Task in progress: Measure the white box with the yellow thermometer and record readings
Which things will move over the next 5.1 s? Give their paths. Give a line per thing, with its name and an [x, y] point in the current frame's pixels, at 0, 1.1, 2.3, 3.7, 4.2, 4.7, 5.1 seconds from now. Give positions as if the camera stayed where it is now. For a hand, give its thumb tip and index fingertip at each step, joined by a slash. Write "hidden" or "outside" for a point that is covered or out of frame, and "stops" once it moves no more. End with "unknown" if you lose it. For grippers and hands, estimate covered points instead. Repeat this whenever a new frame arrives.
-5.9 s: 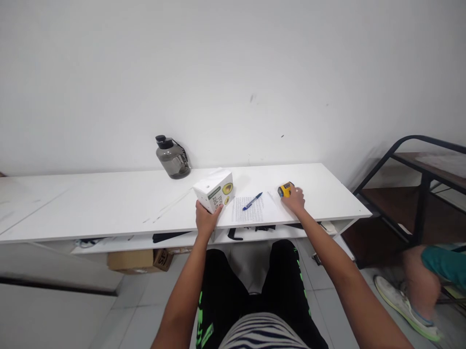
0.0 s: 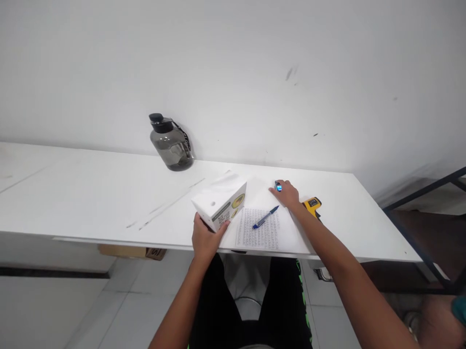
white box with avocado print: [221, 203] [220, 204] [254, 207] [221, 196] [226, 202] stops
yellow infrared thermometer: [312, 207] [312, 207] [313, 257] [317, 216] [323, 221] stops
blue pen: [265, 217] [265, 217] [283, 231] [268, 222] [263, 223] [308, 234] [304, 231]
left hand: [227, 221]/[204, 211] [227, 221]/[205, 211] [255, 239]/[236, 212] [229, 219]/[205, 208] [241, 234]/[221, 220] [264, 252]/[267, 239] [262, 250]/[266, 238]
right hand: [272, 188]/[278, 183] [291, 194]/[292, 191] [317, 289]/[311, 267] [315, 225]/[322, 216] [279, 215]/[270, 210] [290, 220]/[285, 226] [286, 222]/[285, 230]

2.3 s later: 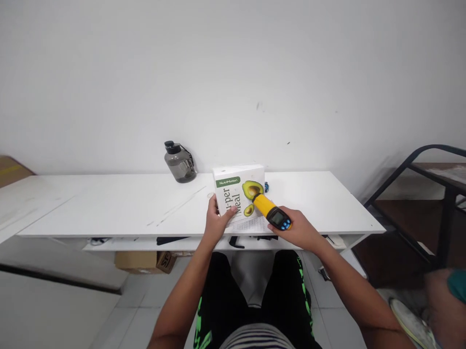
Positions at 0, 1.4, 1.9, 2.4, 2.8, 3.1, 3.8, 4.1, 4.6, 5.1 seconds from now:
white box with avocado print: [239, 194] [218, 195] stops
yellow infrared thermometer: [272, 213] [294, 202] [298, 205] stops
blue pen: [256, 204] [254, 209] [251, 211] [280, 210] stops
left hand: [235, 207]/[224, 195] [223, 208]/[205, 203] [233, 219]/[216, 207] [254, 236]/[256, 225] stops
right hand: [271, 226]/[271, 219] [294, 210]/[300, 203] [264, 205]/[258, 203] [269, 205]/[267, 211] [268, 207]/[268, 215] [268, 208]/[269, 215] stops

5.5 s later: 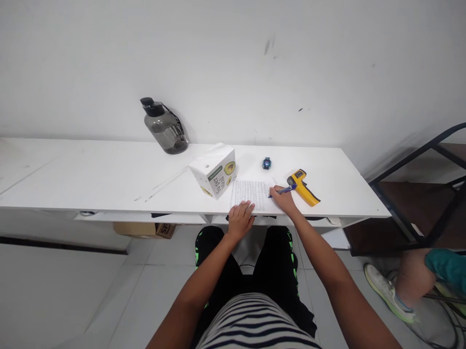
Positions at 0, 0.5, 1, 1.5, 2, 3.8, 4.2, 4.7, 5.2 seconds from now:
white box with avocado print: [214, 172] [214, 172] [214, 172] [214, 172] [214, 172] [213, 173] [233, 189] [230, 188] [210, 172]
yellow infrared thermometer: [302, 186] [302, 186] [302, 186] [302, 186] [302, 186] [296, 181] [262, 205] [261, 205] [270, 201]
blue pen: [283, 191] [267, 197] [262, 201] [265, 194] stops
left hand: [252, 215]/[254, 205] [251, 215]/[254, 205] [251, 215]/[254, 204] [251, 215]/[254, 205] [251, 215]/[254, 205] [217, 183]/[195, 171] [231, 202]/[214, 181] [230, 200]/[210, 181] [217, 186]/[189, 174]
right hand: [271, 188]/[273, 197] [268, 190]/[266, 183] [269, 187]/[265, 177] [265, 171]/[266, 163] [265, 171]/[267, 163] [292, 192]/[297, 185] [273, 223]/[262, 206] [267, 224]/[261, 206] [263, 213]/[270, 198]

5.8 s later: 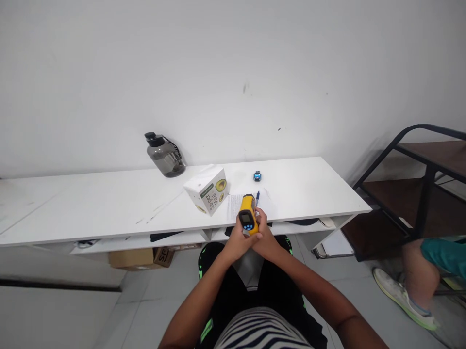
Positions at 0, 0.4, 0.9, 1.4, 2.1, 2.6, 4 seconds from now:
yellow infrared thermometer: [248, 214] [227, 199] [233, 201] [227, 200] stops
blue pen: [257, 199] [255, 205] [270, 199] [273, 198] [273, 199] [273, 199] [254, 201]
left hand: [259, 232]/[246, 209] [236, 211]/[223, 195] [237, 210]/[227, 196] [247, 210]/[243, 200] [255, 227]/[255, 216] stops
right hand: [244, 234]/[256, 206] [262, 203]/[252, 196] [263, 198]/[263, 196] [260, 198]/[261, 205] [261, 198]/[261, 206] [262, 198]/[263, 206] [255, 179]/[256, 174]

